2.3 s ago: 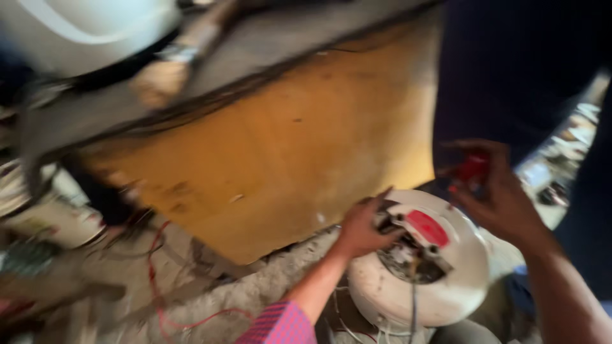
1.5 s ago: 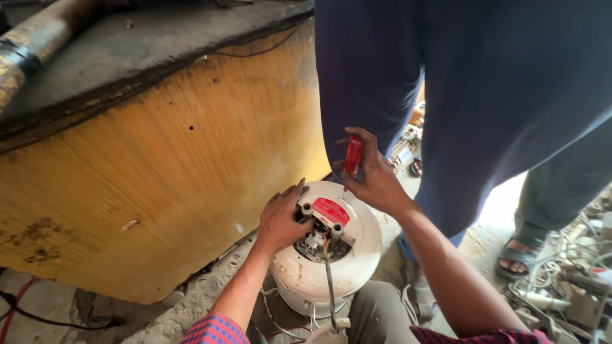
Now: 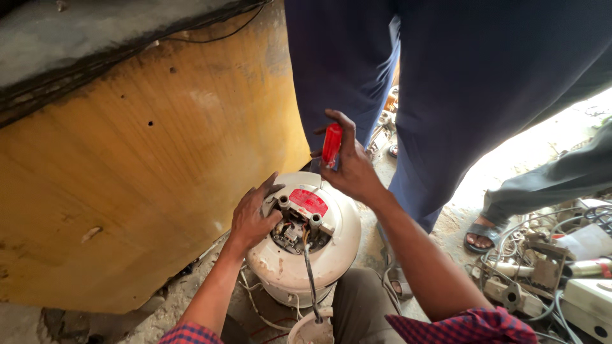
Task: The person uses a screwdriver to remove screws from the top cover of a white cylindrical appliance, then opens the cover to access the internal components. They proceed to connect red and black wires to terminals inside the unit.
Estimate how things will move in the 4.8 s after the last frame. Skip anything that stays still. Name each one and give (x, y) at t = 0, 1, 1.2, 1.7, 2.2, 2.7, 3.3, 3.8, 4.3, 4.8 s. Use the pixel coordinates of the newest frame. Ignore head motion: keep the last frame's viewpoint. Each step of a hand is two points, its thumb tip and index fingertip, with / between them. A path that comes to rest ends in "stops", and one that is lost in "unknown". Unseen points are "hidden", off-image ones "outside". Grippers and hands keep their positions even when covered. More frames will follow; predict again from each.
red-handled screwdriver: (331, 149) (325, 149) (324, 153) (327, 155) (348, 152) (334, 183) (345, 179) (348, 178) stops
white cylindrical appliance: (302, 239) (304, 235) (304, 238) (304, 241) (305, 241) (306, 242) (315, 237) (319, 238) stops
left hand: (277, 212)/(274, 172) (276, 217)/(277, 176) (277, 218)/(276, 178) (276, 222)/(276, 180) (276, 221)/(275, 181) (280, 219)/(277, 180) (288, 215)/(286, 176) (293, 215)/(290, 176) stops
right hand: (319, 160)/(330, 108) (316, 165)/(320, 115) (317, 165)/(319, 117) (314, 168)/(325, 124) (324, 153)/(330, 123) (324, 199)/(324, 186) (332, 196)/(332, 186) (336, 196)/(334, 187) stops

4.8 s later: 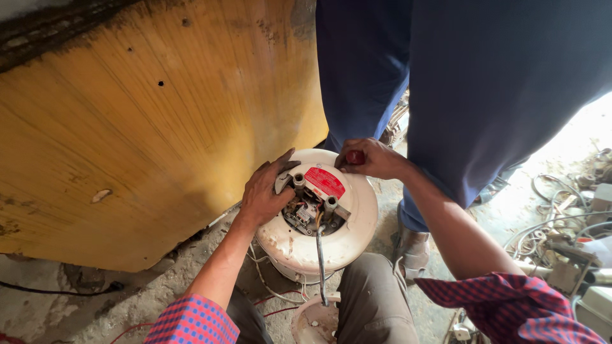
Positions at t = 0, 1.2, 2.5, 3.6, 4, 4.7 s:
red-handled screwdriver: (355, 158) (358, 160) (363, 165) (363, 168) (364, 175) (364, 175)
white cylindrical appliance: (316, 216) (319, 219) (323, 220) (321, 220) (322, 223) (324, 229)
left hand: (289, 189)/(290, 149) (293, 192)/(294, 152) (296, 192)/(297, 153) (303, 179)/(308, 160) (291, 176)/(307, 163) (291, 184)/(304, 170)
right hand: (339, 174)/(336, 165) (340, 178)/(339, 168) (349, 178)/(343, 167) (349, 178)/(345, 167) (351, 182)/(347, 169) (355, 187)/(349, 175)

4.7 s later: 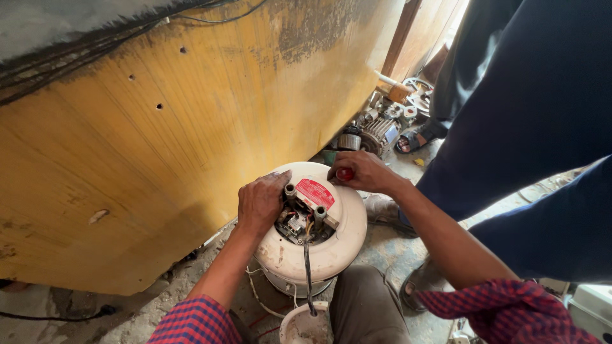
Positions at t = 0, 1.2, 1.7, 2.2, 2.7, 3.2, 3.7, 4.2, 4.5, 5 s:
red-handled screwdriver: (344, 174) (362, 189) (352, 231) (345, 231) (362, 236) (385, 243) (386, 249) (377, 247) (349, 270) (384, 221)
white cylindrical appliance: (309, 226) (307, 233) (303, 236) (301, 242) (303, 240) (307, 235) (308, 231) stops
left hand: (277, 185)/(289, 172) (276, 193)/(286, 179) (274, 193)/(285, 180) (281, 193)/(289, 165) (284, 193)/(275, 163) (286, 193)/(277, 158) (289, 190)/(277, 154) (289, 186)/(275, 150) stops
right hand: (336, 185)/(330, 174) (352, 195)/(358, 184) (333, 255)/(349, 194) (333, 249)/(341, 198) (410, 215)/(386, 214) (449, 230)/(424, 247) (443, 225)/(425, 245) (428, 253)/(415, 265) (340, 321)/(355, 318) (413, 211)/(406, 224)

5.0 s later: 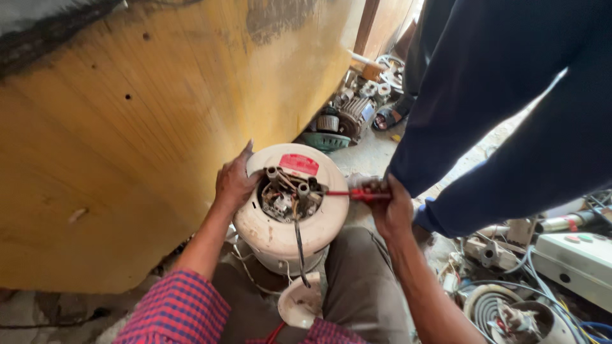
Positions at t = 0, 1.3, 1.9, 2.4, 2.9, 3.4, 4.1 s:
red-handled screwdriver: (361, 194) (390, 154) hidden hidden hidden (352, 183) (353, 182)
white cylindrical appliance: (291, 206) (292, 207) (288, 204) (287, 199) (289, 195) (292, 192) (295, 196)
white curved cover with red label: (298, 163) (297, 151) (315, 140) (311, 136) (327, 149) (328, 131) (339, 175)
left hand: (270, 167)/(252, 132) (271, 167)/(249, 132) (256, 156)/(243, 131) (249, 155)/(238, 140) (246, 156)/(240, 152) (252, 150)/(244, 149) (252, 154)/(244, 151)
right hand: (387, 182)/(382, 194) (326, 166)/(340, 160) (340, 154)/(352, 168) (322, 146)/(343, 167) (345, 181)/(351, 190) (336, 161)/(329, 163) (337, 175)/(338, 172)

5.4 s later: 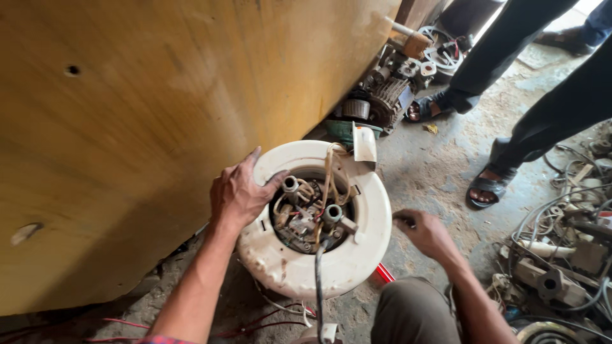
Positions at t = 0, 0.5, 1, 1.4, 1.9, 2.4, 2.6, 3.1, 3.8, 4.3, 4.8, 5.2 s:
white cylindrical appliance: (313, 220) (317, 258) (324, 278) (328, 286) (320, 294) (305, 288) (301, 286) (299, 282) (302, 287) (299, 283) (298, 280) (273, 236)
left hand: (287, 172)/(254, 148) (289, 215)/(243, 176) (294, 241)/(247, 198) (294, 245)/(249, 198) (291, 253)/(241, 204) (280, 246)/(233, 201) (275, 244)/(230, 198) (274, 240)/(228, 194) (274, 245)/(229, 198) (268, 241)/(227, 194) (271, 244)/(228, 195) (255, 209)/(238, 169)
right hand: (394, 220)/(392, 216) (375, 257)/(394, 218) (383, 287)/(405, 242) (429, 266)/(417, 251) (391, 308)/(345, 273) (369, 295)/(341, 274) (368, 290)/(331, 268) (365, 283)/(334, 264) (369, 289)/(328, 270) (418, 300)/(389, 258) (407, 283)/(405, 274) (397, 295)/(395, 289)

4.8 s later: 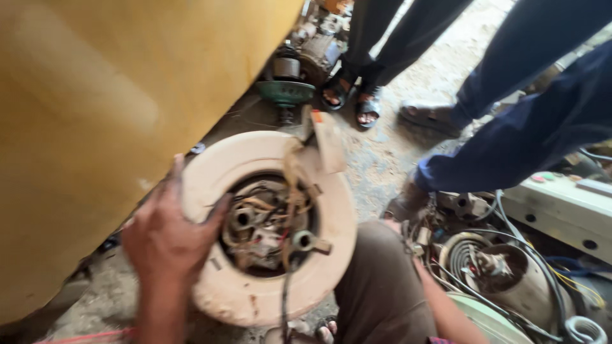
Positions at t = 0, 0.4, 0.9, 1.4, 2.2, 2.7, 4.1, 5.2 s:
red-handled screwdriver: hidden (343, 224) (349, 221) (352, 212) (481, 211) (374, 200) (359, 195) (363, 198)
white cylindrical appliance: (266, 227) (232, 197) (211, 185) (245, 184) (280, 241) (268, 235) (246, 237) (236, 242)
left hand: (231, 197)/(172, 152) (206, 169)/(178, 130) (181, 158)/(163, 126) (207, 150)/(159, 115) (235, 211)/(176, 165) (228, 208)/(170, 166) (212, 209)/(148, 167) (206, 213)/(135, 170)
right hand: (364, 222)/(361, 215) (356, 236)/(353, 231) (359, 232)/(360, 221) (350, 218)/(350, 201) (548, 211)/(458, 224) (443, 193)/(368, 205) (421, 179)/(363, 203) (424, 182)/(367, 204)

